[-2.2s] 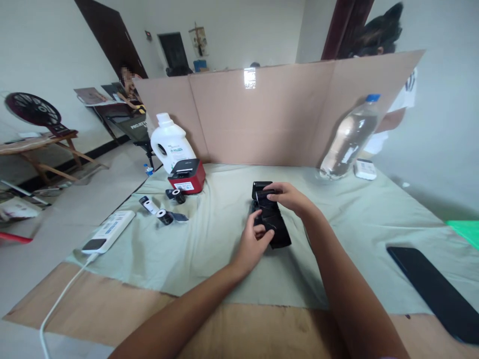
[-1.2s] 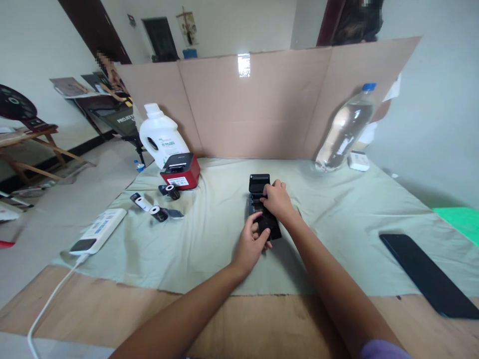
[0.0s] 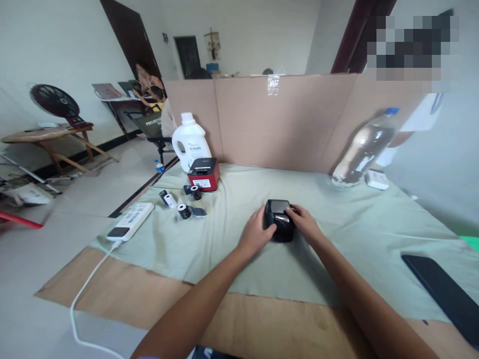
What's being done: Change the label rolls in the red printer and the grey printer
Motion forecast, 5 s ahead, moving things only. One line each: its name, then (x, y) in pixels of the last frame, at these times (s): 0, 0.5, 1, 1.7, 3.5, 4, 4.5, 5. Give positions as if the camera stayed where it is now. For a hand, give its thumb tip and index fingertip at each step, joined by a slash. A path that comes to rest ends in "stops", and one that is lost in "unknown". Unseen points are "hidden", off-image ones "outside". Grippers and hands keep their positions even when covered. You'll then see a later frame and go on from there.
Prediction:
dark grey label printer: (279, 220) (319, 197) (339, 196) stops
red label printer with black lid: (204, 175) (204, 175) (204, 175) (205, 174) (282, 208) stops
left hand: (276, 227)/(269, 208) (329, 218)/(309, 188) (350, 205)/(327, 187) (196, 170)/(191, 169) (269, 213)/(266, 207) stops

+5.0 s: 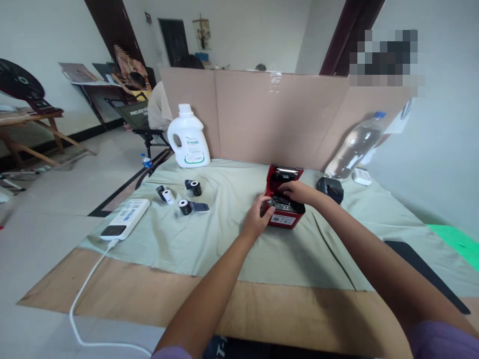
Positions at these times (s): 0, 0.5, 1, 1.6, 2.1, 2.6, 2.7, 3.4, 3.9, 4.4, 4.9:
black label roll: hidden (278, 183) (217, 192) stops
black label roll: (185, 206) (185, 206) (185, 206) (185, 205) (238, 190) (285, 188) (290, 192) (281, 188) (282, 192) (284, 197) hidden
left hand: (273, 207)/(272, 199) (273, 207)/(273, 198) (273, 208)/(273, 199) (276, 207)/(273, 198) (273, 209)/(273, 201) (281, 208)/(286, 175) (286, 210)/(292, 172) (289, 196)/(276, 182) (280, 196)/(283, 197) (279, 196)/(283, 198) (287, 197)/(288, 201)
right hand: (285, 193)/(278, 193) (279, 185)/(276, 181) (216, 194)/(216, 191) (183, 207)/(179, 204) (226, 188)/(232, 191) (280, 181)/(286, 189) (283, 182)/(285, 190) (285, 189)/(283, 190) (283, 194)/(275, 190) (293, 186)/(292, 193) (301, 190)/(299, 180)

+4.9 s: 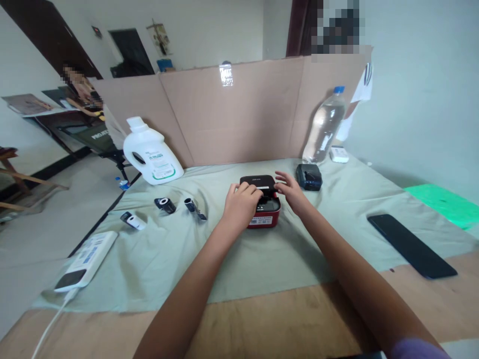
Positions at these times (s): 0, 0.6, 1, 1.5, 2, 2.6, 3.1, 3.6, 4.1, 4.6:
dark grey label printer: (308, 177) (308, 177) (308, 177) (308, 177) (308, 177) (308, 177) (308, 177) (307, 174) (293, 183) (253, 201)
red label printer with black lid: (260, 201) (258, 201) (258, 201) (258, 201) (258, 201) (184, 170) (169, 182) stops
left hand: (257, 195)/(261, 199) (244, 194)/(239, 180) (246, 196)/(244, 180) (245, 196)/(244, 180) (245, 196)/(244, 188) (174, 166)/(175, 166) (153, 175)/(151, 172) (273, 222)/(272, 206) (280, 237)/(275, 218) (277, 239)/(279, 218)
right hand: (273, 184)/(272, 173) (273, 191)/(268, 181) (273, 192)/(268, 181) (274, 191)/(269, 180) (277, 198)/(272, 185) (185, 184)/(188, 156) (178, 188)/(183, 171) (300, 182)/(324, 169) (285, 191)/(306, 176) (248, 210)/(269, 188)

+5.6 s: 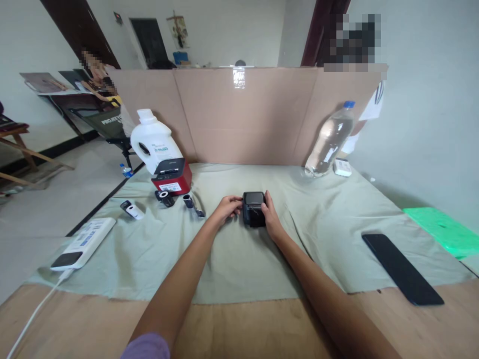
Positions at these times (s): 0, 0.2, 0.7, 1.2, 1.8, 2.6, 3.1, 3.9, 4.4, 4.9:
black label roll with long tail: hidden hidden hidden hidden (254, 201) (248, 190) (163, 214) (170, 212) (175, 211) (175, 211)
black label roll: (188, 200) (188, 200) (188, 200) (188, 200) (188, 200) (188, 200) (188, 200) (192, 201) (233, 191) (252, 197)
left hand: (243, 204)/(244, 201) (243, 205)/(243, 202) (242, 204)/(243, 202) (242, 202)/(244, 198) (245, 197)/(245, 191) (243, 192)/(241, 186) (167, 211)/(166, 209) (191, 205)/(196, 200) (235, 194)/(236, 185) (254, 194)/(259, 192)
right hand: (262, 203)/(266, 190) (260, 203)/(266, 190) (261, 204)/(267, 190) (261, 203)/(268, 190) (261, 203)/(268, 189) (278, 197)/(277, 190) (276, 197)/(274, 191) stops

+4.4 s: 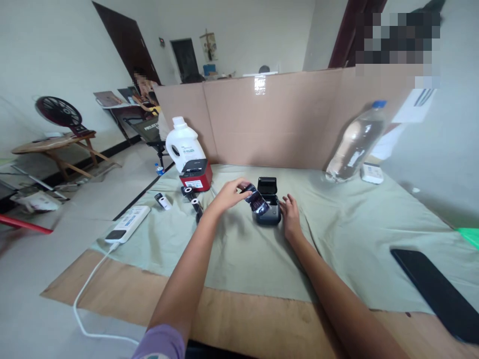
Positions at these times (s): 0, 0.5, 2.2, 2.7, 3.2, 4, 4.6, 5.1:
black label roll: (248, 190) (266, 198) (268, 204) (268, 204) (268, 204) (268, 204) (268, 204) hidden
left hand: (250, 193)/(251, 185) (269, 195)/(274, 194) unknown
right hand: (288, 199)/(286, 193) (289, 199)/(286, 194) (286, 200)/(284, 195) (287, 201)/(285, 196) (286, 201)/(285, 196) (282, 202)/(283, 195) (278, 203)/(279, 196) (277, 204)/(273, 198)

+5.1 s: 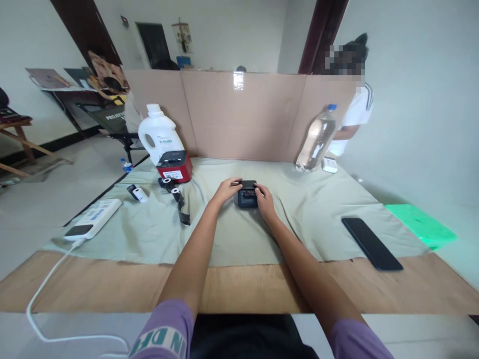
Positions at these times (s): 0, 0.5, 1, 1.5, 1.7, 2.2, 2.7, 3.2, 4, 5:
dark grey label printer: (248, 194) (247, 194) (271, 179) (299, 177) stops
red label printer with black lid: (174, 167) (174, 167) (174, 167) (174, 167) (174, 167) (176, 165) (205, 161) (246, 191) (243, 192) (241, 192)
left hand: (240, 186)/(243, 180) (241, 191)/(241, 185) (240, 192)/(244, 190) (240, 191)/(246, 189) (218, 167)/(224, 165) (162, 166)/(162, 165) (195, 156)/(194, 151) (234, 196)/(230, 191) (235, 200)/(230, 192) (237, 198)/(228, 195)
right hand: (256, 189)/(253, 185) (241, 203)/(254, 183) (264, 187)/(276, 179) (291, 182)/(311, 173) (272, 176)/(290, 162) (174, 175)/(181, 160) (199, 167)/(213, 152) (242, 206)/(260, 182) (242, 208)/(259, 183) (243, 209)/(254, 185)

